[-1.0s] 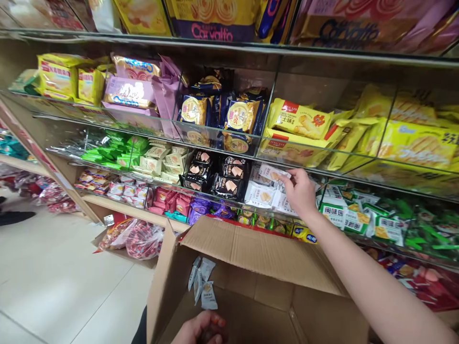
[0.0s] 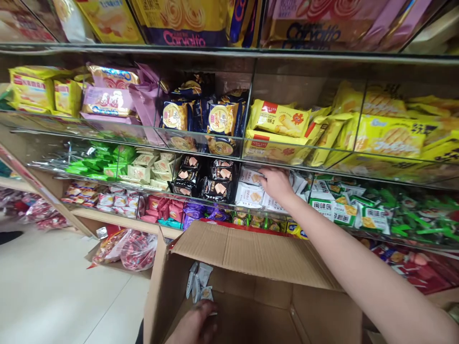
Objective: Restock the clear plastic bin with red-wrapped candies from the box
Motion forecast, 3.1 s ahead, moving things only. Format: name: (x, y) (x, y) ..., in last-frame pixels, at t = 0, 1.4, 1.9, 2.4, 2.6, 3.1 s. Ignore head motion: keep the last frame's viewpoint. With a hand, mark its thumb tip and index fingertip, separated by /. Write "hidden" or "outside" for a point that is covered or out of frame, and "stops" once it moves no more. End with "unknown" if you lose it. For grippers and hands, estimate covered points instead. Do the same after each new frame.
white biscuit packet: (207, 295) (211, 310) (208, 306) (207, 343) (218, 332) (239, 293)
left hand: (214, 331)/(219, 317) (204, 327)/(208, 317) (201, 312)/(209, 309) (208, 320)/(199, 297) (212, 323)/(205, 296) (226, 271)/(231, 282)
right hand: (259, 176)/(256, 173) (211, 329)/(208, 302) (211, 311)/(210, 313) outside/(211, 343) outside/(218, 337) (246, 304)/(239, 294)

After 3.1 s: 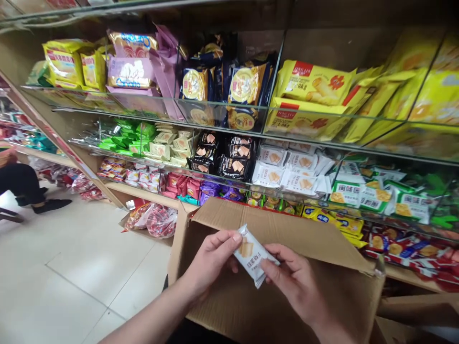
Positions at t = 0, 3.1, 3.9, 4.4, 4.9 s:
white biscuit packet: (254, 255) (289, 156) (301, 159) stops
white biscuit packet: hidden (207, 246) (249, 290) (273, 243) (264, 244)
left hand: (243, 235)/(247, 245) (213, 266)/(222, 250) (252, 309)/(251, 291) (259, 229)/(260, 217) (257, 237)/(251, 213)
right hand: (260, 264)/(254, 257) (278, 156)/(283, 151) unknown

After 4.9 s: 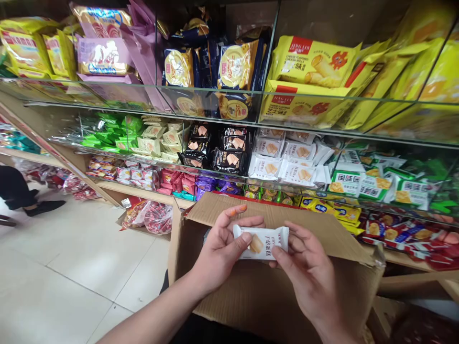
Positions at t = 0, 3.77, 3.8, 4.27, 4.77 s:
white biscuit packet: (261, 243) (294, 146) (293, 147) (299, 147) (299, 147)
white biscuit packet: (218, 239) (218, 239) (218, 239) (220, 241) (232, 276)
left hand: (254, 237)/(247, 210) (233, 285)/(238, 269) (228, 279)/(235, 261) (214, 246)/(222, 239) (230, 282)/(235, 281)
right hand: (276, 249)/(282, 226) (292, 148)/(303, 141) (292, 149)/(303, 142) (307, 174)/(305, 162) (287, 168)/(284, 157)

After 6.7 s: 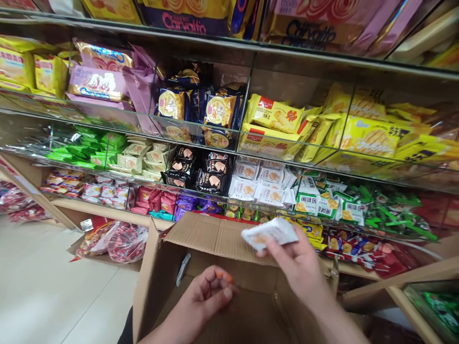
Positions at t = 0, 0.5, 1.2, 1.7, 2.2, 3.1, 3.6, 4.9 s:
white biscuit packet: (270, 233) (270, 174) (269, 176) (268, 175) (269, 175) (269, 173) (274, 174) hidden
bunch of white biscuit packets: hidden hidden hidden (270, 195) (270, 195) (270, 195) (269, 194) (271, 184)
left hand: (236, 292)/(232, 287) (216, 321)/(210, 321) (211, 310)/(207, 314) (211, 309)/(206, 313) (262, 283)/(279, 292) (265, 190)/(261, 185) (262, 190)/(262, 182) (255, 186)/(266, 174)
right hand: (270, 238)/(273, 227) (278, 177)/(273, 172) (277, 176)/(273, 178) (276, 178)/(273, 178) (273, 174)/(270, 169) (278, 173)/(272, 167) (272, 189)/(273, 186) (277, 187)/(276, 179)

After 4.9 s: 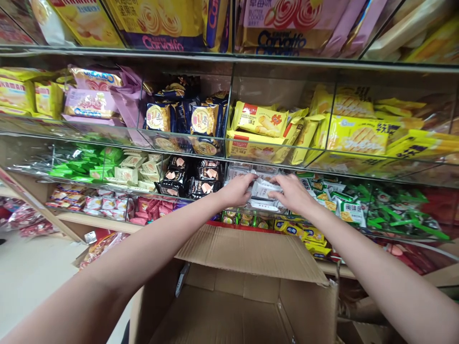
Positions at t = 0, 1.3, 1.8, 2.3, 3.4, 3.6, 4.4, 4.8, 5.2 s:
bunch of white biscuit packets: (265, 189) (279, 184) (265, 195) (265, 197) stops
left hand: (248, 192)/(259, 180) (255, 196)/(256, 191) (254, 196)/(261, 185) (256, 198)/(265, 187) (258, 193)/(260, 192) (259, 192)/(261, 185) (258, 193)/(262, 187) (257, 181)/(262, 181) (262, 189)/(262, 181)
right hand: (271, 192)/(269, 184) (283, 189)/(287, 182) (268, 196)/(268, 195) (270, 197)/(266, 194) (273, 191)/(271, 188) (278, 185)/(271, 181) (275, 181)/(268, 178) (272, 191)/(273, 194) (271, 192)/(273, 195)

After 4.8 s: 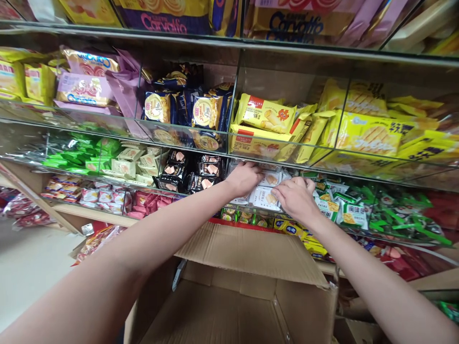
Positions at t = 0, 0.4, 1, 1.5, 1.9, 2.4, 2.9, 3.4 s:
white biscuit packet: (178, 274) (178, 274) (178, 274) (178, 274) (178, 274) (182, 267) (218, 342) (234, 325)
left hand: (258, 179)/(263, 179) (263, 187)/(264, 179) (259, 193)/(258, 188) (258, 193)/(258, 185) (203, 317)/(220, 314) (180, 283)/(193, 268) (220, 329)/(219, 325) (231, 297)/(231, 286)
right hand: (273, 190)/(274, 192) (272, 191)/(274, 193) (273, 198)/(273, 191) (274, 198)/(274, 190) (239, 335)/(235, 338) (222, 325)/(215, 327) (222, 336)/(217, 323) (241, 328)/(235, 317)

